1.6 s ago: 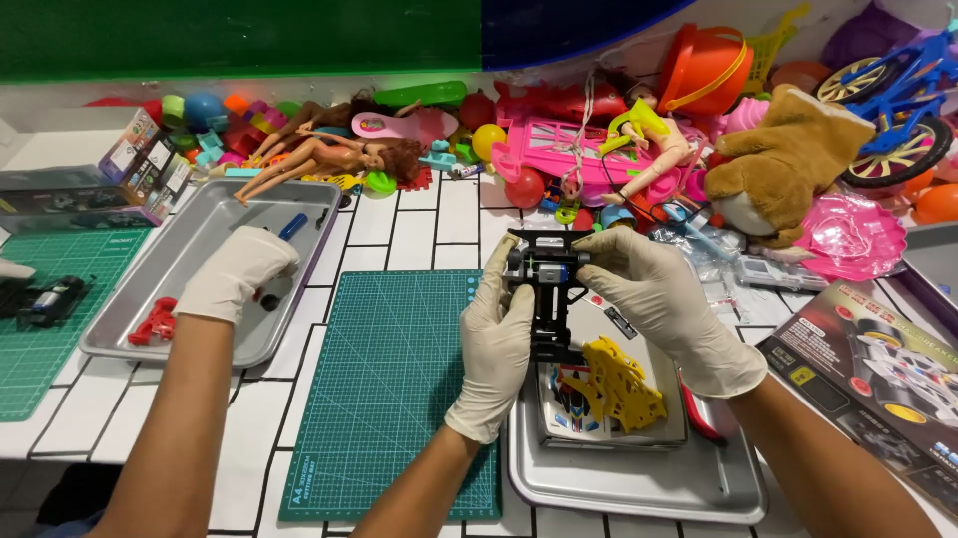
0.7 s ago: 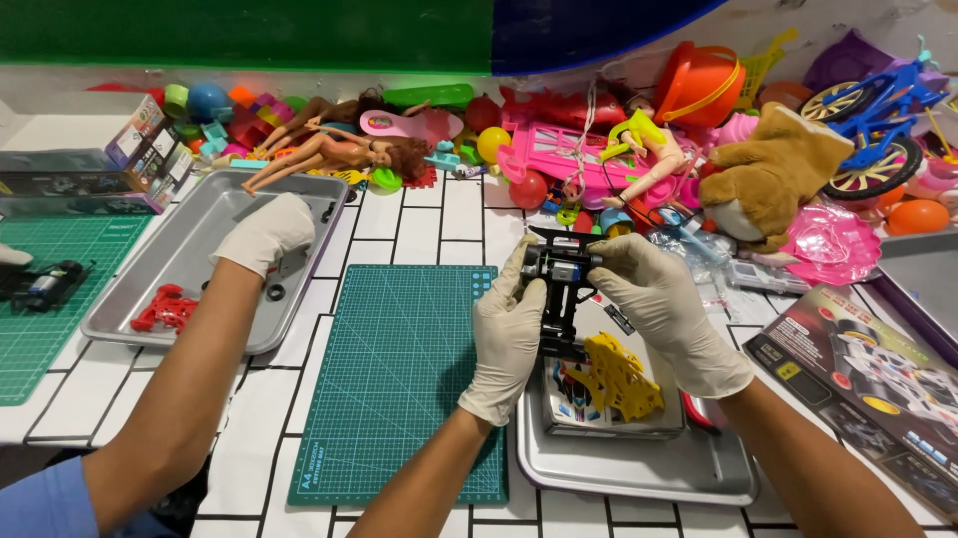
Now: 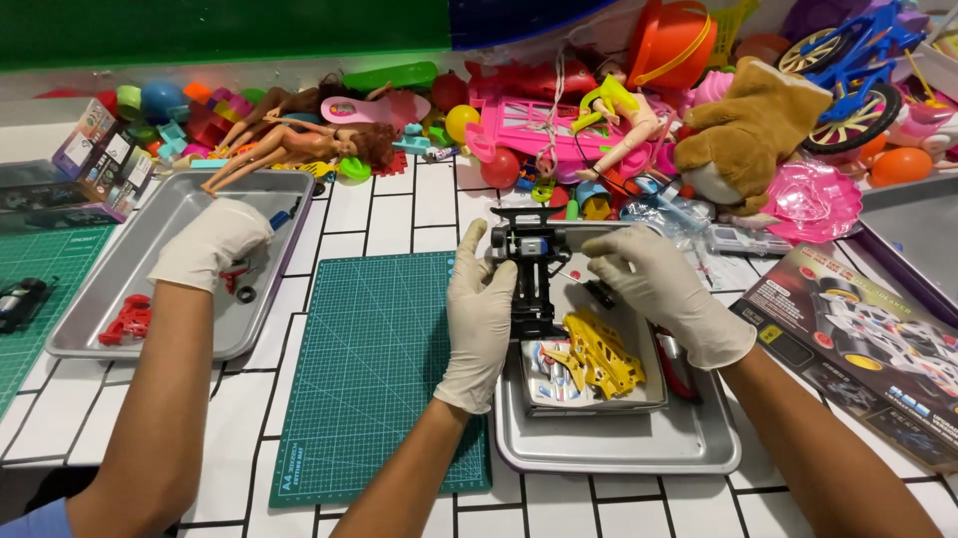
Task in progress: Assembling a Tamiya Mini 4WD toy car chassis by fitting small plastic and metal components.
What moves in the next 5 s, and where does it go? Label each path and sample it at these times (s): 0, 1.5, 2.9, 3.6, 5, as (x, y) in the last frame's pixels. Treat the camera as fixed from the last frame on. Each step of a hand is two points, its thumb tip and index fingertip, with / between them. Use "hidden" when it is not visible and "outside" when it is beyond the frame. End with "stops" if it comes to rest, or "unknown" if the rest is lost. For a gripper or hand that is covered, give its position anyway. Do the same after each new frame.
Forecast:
black toy car chassis: (530, 275) (509, 266) (582, 327) (535, 292) (540, 300)
left hand: (512, 268)/(481, 226) (497, 252)/(473, 243) (588, 314)/(583, 289) (524, 278)/(510, 251) (531, 286)/(517, 262)
right hand: (592, 261)/(581, 245) (602, 294)/(598, 281) (590, 249)/(584, 226) (585, 305)/(587, 298) (562, 252)/(546, 248)

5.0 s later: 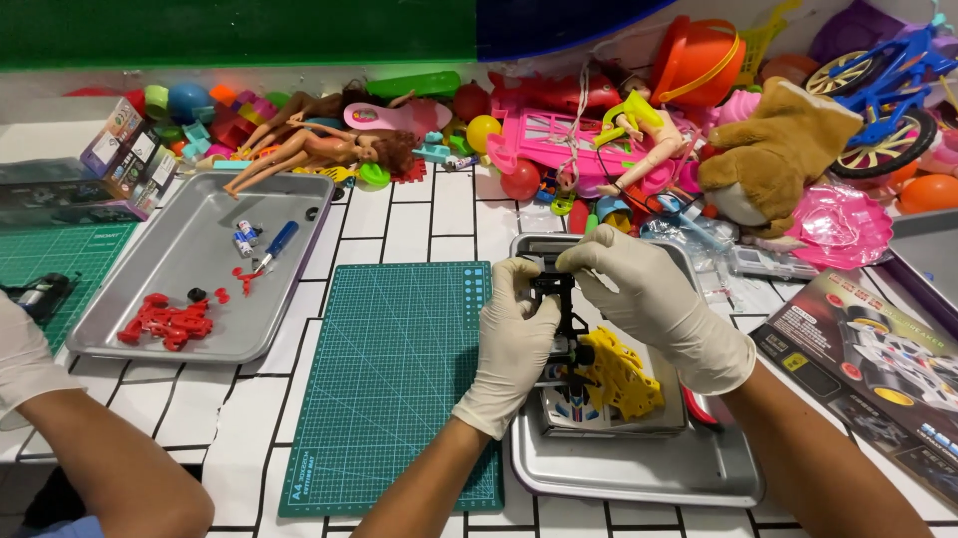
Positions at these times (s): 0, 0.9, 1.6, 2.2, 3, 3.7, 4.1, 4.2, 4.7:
black toy car chassis: (558, 318) (563, 325) (561, 322) (557, 325) (551, 323) (540, 325) (528, 316) (527, 315) (516, 314)
left hand: (550, 303)/(537, 278) (547, 299)/(535, 272) (543, 300)/(536, 271) (546, 296)/(538, 277) (550, 288)/(543, 267) (537, 301)/(532, 263) (516, 306)/(520, 276) (517, 300)/(520, 271) (503, 294)/(504, 275)
right hand: (583, 270)/(567, 265) (572, 285)/(567, 282) (572, 278)/(562, 271) (568, 286)/(559, 281) (597, 254)/(586, 248) (612, 307)/(608, 286) (614, 308)/(610, 287) (608, 318)/(595, 291) (598, 301)/(598, 288)

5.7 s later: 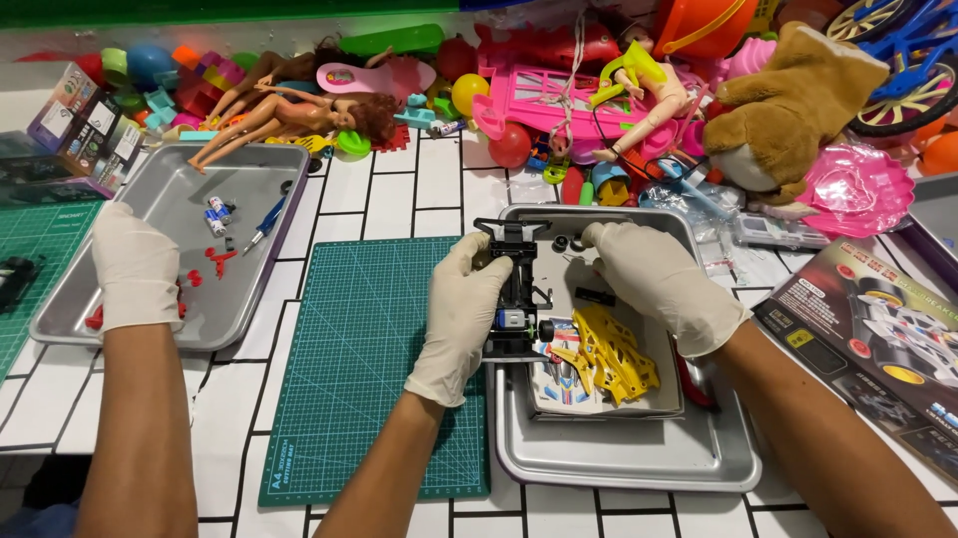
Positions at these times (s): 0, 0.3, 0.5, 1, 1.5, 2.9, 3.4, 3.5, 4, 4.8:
black toy car chassis: (515, 291) (520, 291) (530, 288) (517, 285) (518, 296) (540, 305) (543, 308) (543, 308) (539, 306) (517, 294)
left hand: (505, 262)/(498, 241) (507, 263)/(506, 240) (518, 260)/(517, 237) (508, 253)/(503, 232) (501, 265)/(499, 245) (515, 267)/(524, 259) (520, 274)/(533, 267) (518, 274)/(527, 258) (511, 273)/(512, 253) (487, 260)/(484, 241)
right hand: (599, 267)/(601, 251) (598, 264)/(599, 256) (607, 248)/(604, 242) (607, 256)/(599, 246) (597, 259)/(594, 244) (554, 258)/(555, 268) (547, 270)/(549, 266) (547, 270)/(550, 266) (549, 264)/(548, 261) (590, 284)/(583, 269)

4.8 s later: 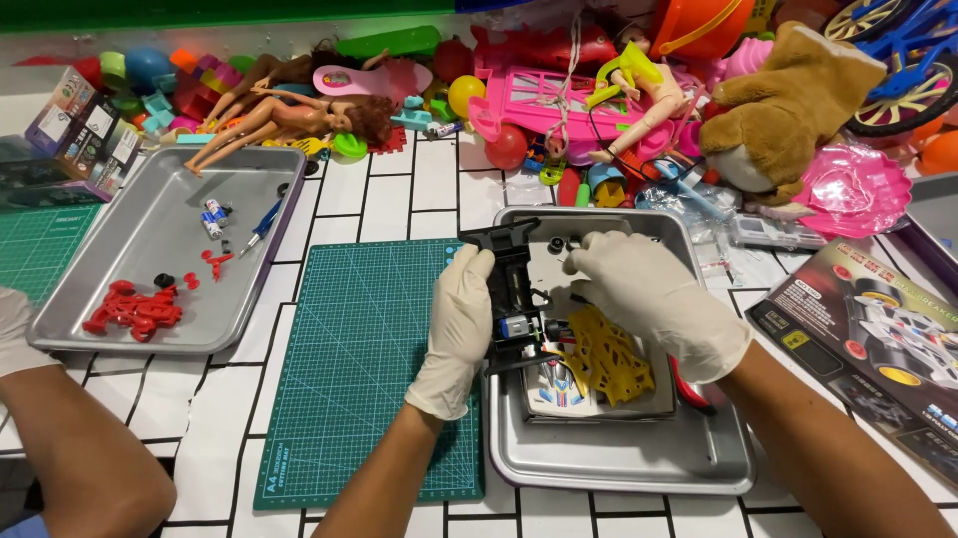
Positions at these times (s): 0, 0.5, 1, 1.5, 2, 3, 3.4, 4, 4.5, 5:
black toy car chassis: (512, 296) (515, 296) (518, 300) (515, 296) (505, 298) (516, 316) (516, 316) (518, 321) stops
left hand: (482, 263)/(479, 243) (485, 262)/(484, 243) (505, 282)/(503, 251) (512, 283)/(501, 236) (495, 279)/(480, 254) (528, 270)/(530, 277) (528, 268)/(530, 277) (533, 268)/(536, 278) (535, 262)/(530, 256) (535, 263)/(533, 260)
right hand: (585, 286)/(577, 271) (565, 299)/(551, 289) (579, 258)/(581, 246) (605, 233)/(605, 219) (593, 239)/(592, 231) (545, 280)/(547, 267) (546, 270)/(547, 263) (553, 268)/(549, 262) (551, 268)/(548, 265) (550, 260)/(549, 257)

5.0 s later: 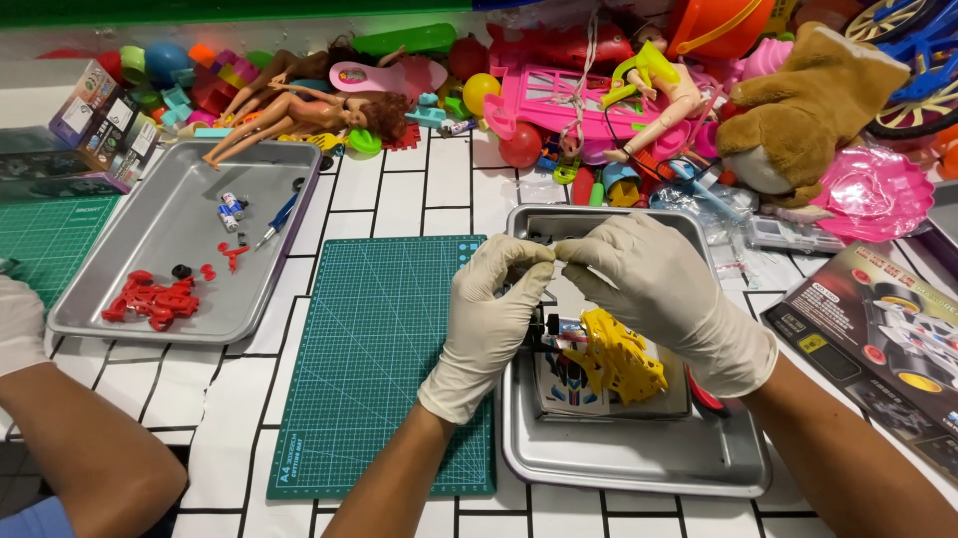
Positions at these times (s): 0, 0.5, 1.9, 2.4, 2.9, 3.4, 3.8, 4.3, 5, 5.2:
black toy car chassis: (536, 320) (532, 316) (536, 314) (542, 319) (542, 319) (541, 318) (544, 316) (539, 314) (520, 294) (519, 295)
left hand: (553, 261)/(551, 257) (544, 263)/(546, 257) (543, 260)/(544, 253) (549, 260)/(550, 254) (548, 261)/(549, 264) (543, 259)/(541, 265) (556, 262)/(553, 252) (552, 260)/(549, 258) (495, 239)/(495, 242) (522, 272)/(495, 278)
right hand: (567, 259)/(566, 255) (600, 295)/(595, 284) (559, 271)/(556, 257) (562, 259)/(562, 252) (562, 259)/(562, 253) (563, 257)/(561, 255) (569, 254)/(565, 258) (567, 257)/(562, 255) (588, 239)/(581, 232) (590, 253)/(588, 243)

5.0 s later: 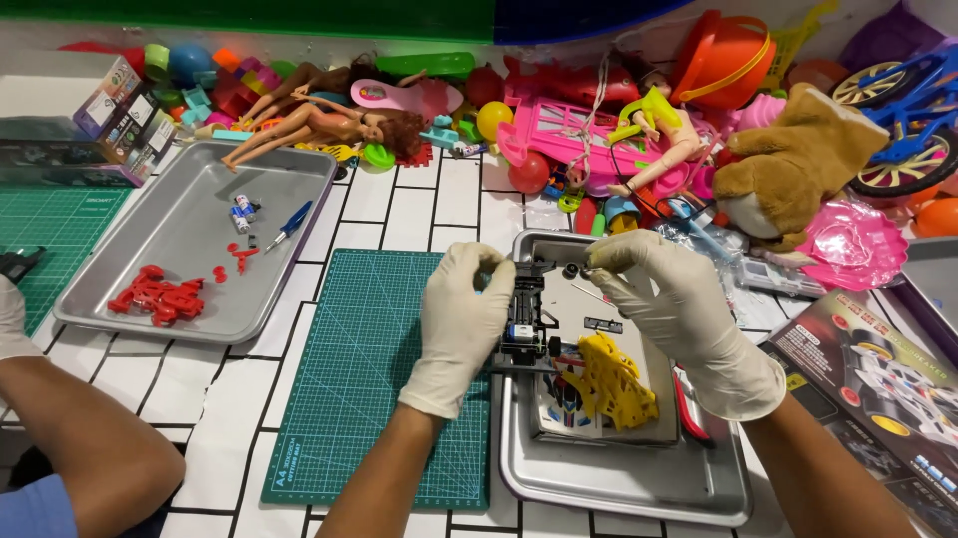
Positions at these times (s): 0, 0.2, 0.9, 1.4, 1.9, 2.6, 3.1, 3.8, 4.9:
black toy car chassis: (524, 317) (521, 317) (518, 304) (562, 314) (582, 336) (580, 333) (576, 322) stops
left hand: (504, 262)/(503, 265) (527, 295)/(498, 298) (505, 292)/(506, 281) (558, 312)/(550, 274) (574, 322)/(567, 282) (573, 320)/(566, 279) (565, 317)/(553, 278) stops
right hand: (592, 269)/(586, 262) (590, 282)/(589, 272) (586, 314)/(585, 299) (601, 271)/(590, 258) (577, 292)/(567, 278) (571, 291)/(566, 278) (590, 282)/(590, 274) (582, 279)/(595, 282) (585, 283)/(593, 292)

